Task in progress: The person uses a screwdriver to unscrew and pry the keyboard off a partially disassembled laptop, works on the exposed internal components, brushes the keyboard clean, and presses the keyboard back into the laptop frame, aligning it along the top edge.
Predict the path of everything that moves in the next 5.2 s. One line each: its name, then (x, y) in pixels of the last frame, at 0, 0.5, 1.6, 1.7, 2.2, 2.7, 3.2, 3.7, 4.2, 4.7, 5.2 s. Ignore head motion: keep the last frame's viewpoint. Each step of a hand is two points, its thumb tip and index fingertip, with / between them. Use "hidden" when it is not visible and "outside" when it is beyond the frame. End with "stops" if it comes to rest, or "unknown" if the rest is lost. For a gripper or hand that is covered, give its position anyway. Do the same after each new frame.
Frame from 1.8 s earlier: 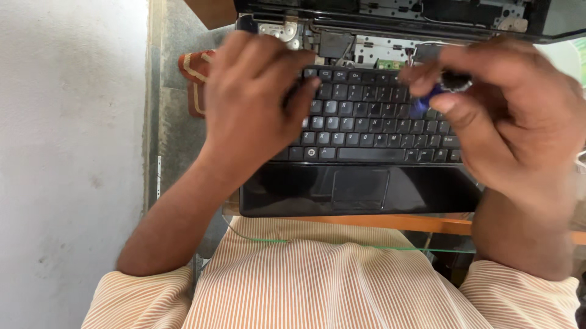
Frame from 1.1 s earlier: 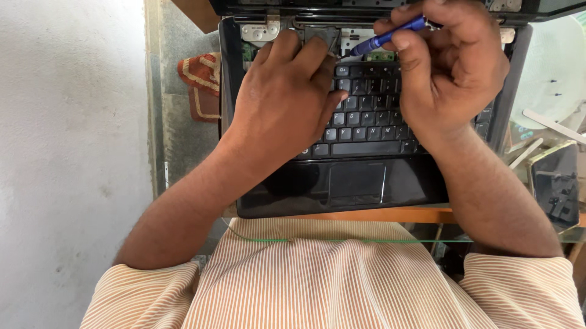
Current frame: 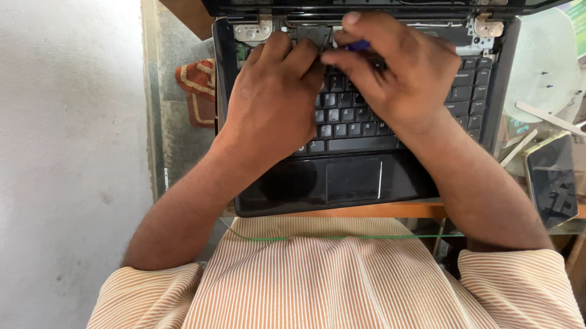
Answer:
blue screwdriver: (357, 46) (342, 42) (318, 51) (325, 45) (361, 90) (398, 136) (435, 182) (581, 81) (543, 68) (481, 96) (520, 74)
black laptop: (359, 111) (350, 103) stops
left hand: (306, 95)/(318, 70) (310, 92)/(316, 69) (308, 71)/(298, 77) (304, 75)/(298, 80) (290, 75)/(282, 77) (285, 78)/(281, 75) (296, 72)/(291, 67) (278, 71)/(277, 64) (315, 73)/(312, 62) (488, 114)/(500, 95) (474, 97)/(482, 83)
right hand: (331, 53)/(351, 15) (327, 51)/(338, 23) (311, 53)/(306, 19) (305, 55)/(307, 20) (294, 58)/(297, 21) (291, 68)/(284, 44) (409, 191)/(416, 188) (545, 92)/(559, 87) (530, 74)/(540, 78) (471, 92)/(455, 107) (510, 72)/(494, 78)

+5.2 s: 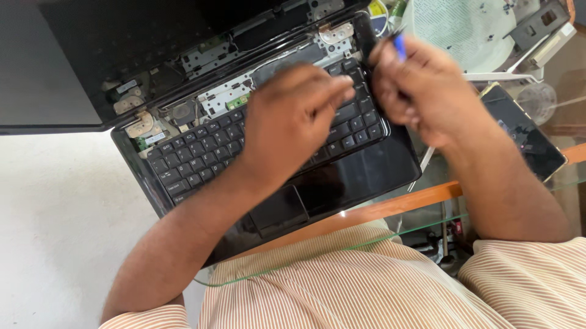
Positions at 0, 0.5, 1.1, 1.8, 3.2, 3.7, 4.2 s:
blue screwdriver: (400, 51) (443, 37) (440, 36) (437, 39) (397, 42) (395, 31) (372, 34)
left hand: (348, 98)/(347, 84) (348, 52)/(346, 47) (343, 47)/(344, 44) (339, 49)/(344, 49) (337, 50)/(346, 49) (340, 49)/(351, 42) (340, 48)/(346, 43)
right hand: (388, 54)/(381, 63) (433, 22)/(416, 29) (424, 24)/(413, 28) (418, 28)/(410, 35) (400, 26)/(420, 23) (387, 27)/outside (377, 30)/(382, 21)

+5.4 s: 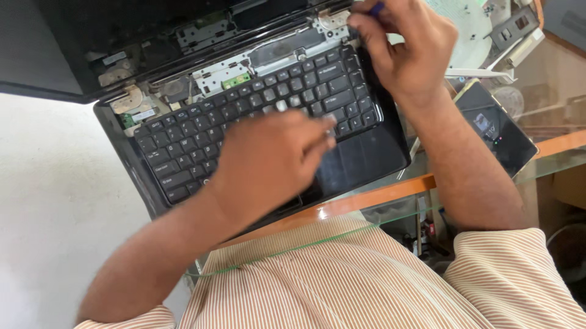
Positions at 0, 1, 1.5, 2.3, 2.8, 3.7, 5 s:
blue screwdriver: (374, 10) (391, 12) (387, 9) (407, 7) (406, 6) (369, 19) (395, 30)
left hand: (327, 144)/(327, 130) (327, 144)/(317, 122) (327, 146)/(318, 123) (335, 135)/(317, 132) (332, 138)/(313, 133) (318, 170)/(306, 172) (119, 169)/(137, 160)
right hand: (363, 14)/outside (369, 26)/outside (379, 15)/outside (385, 20)/(394, 10) (386, 23)/(380, 14) (367, 22)/(384, 9) (399, 49)/(410, 35)

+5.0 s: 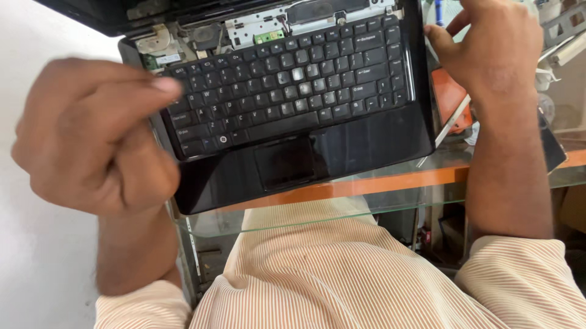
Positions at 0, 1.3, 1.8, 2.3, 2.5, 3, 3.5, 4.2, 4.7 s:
black laptop: (282, 90) (285, 88) (287, 84) (282, 85) (283, 85) (275, 89) (267, 84) (290, 87) (290, 87)
left hand: (139, 93)/(158, 88) (185, 145)/(133, 114) (300, 198)/(287, 198) (299, 201)/(301, 193) (295, 199)/(296, 175) (295, 190)/(288, 168) (282, 186)/(267, 166) (276, 178)/(264, 164) (271, 178)/(260, 162)
right hand: (438, 34)/(453, 20) (436, 59)/(439, 36) (352, 181)/(332, 156) (351, 186)/(319, 164) (346, 180)/(329, 170) (329, 178)/(323, 152) (322, 171)/(314, 154) outside outside

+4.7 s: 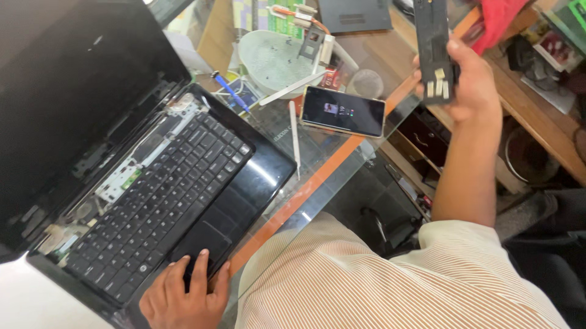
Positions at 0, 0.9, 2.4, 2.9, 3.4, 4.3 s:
long black plastic hinge cover: (430, 32) (379, 78) (274, 225) (268, 315) outside outside
white and orange toothbrush: (433, 5) (433, 5) (433, 5) hidden hidden (294, 328)
left hand: (221, 259)/(202, 254) (221, 263)/(202, 257) (286, 229)/(285, 204) outside/(264, 276) outside outside
right hand: (453, 39)/(430, 35) (415, 89)/(386, 89) (357, 204)/(335, 192) outside (386, 30)/(384, 33) (310, 306)/(311, 312)

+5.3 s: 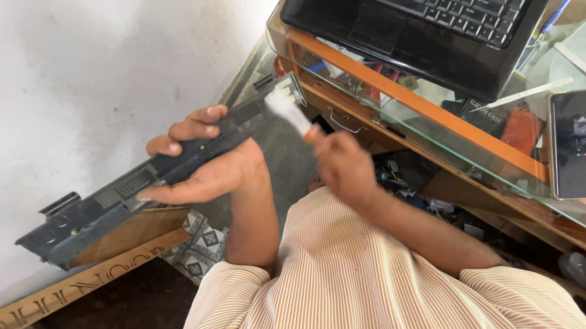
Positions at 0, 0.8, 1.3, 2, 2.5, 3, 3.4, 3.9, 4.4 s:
long black plastic hinge cover: (163, 171) (185, 161) (212, 101) (307, 139) (305, 142) (307, 155) (303, 141) (292, 124) (279, 120)
white and orange toothbrush: (309, 133) (275, 148) (354, 138) (359, 120) (364, 113) (392, 87) (378, 112) (336, 143) (324, 166)
left hand: (137, 194)/(170, 144) (149, 194)/(180, 141) (184, 104)/(243, 102) (281, 126)/(326, 136) (274, 130)/(324, 149) (288, 143)/(326, 160) (279, 140)/(320, 160) (265, 121)/(311, 136) (250, 106)/(300, 119)
right hand: (317, 150)/(317, 151) (290, 167)/(276, 149) (360, 154)/(359, 137) (361, 134)/(364, 136) (365, 129)/(369, 130) (396, 106)/(395, 99) (393, 121)/(387, 117) (342, 162)/(344, 156) (329, 172)/(339, 166)

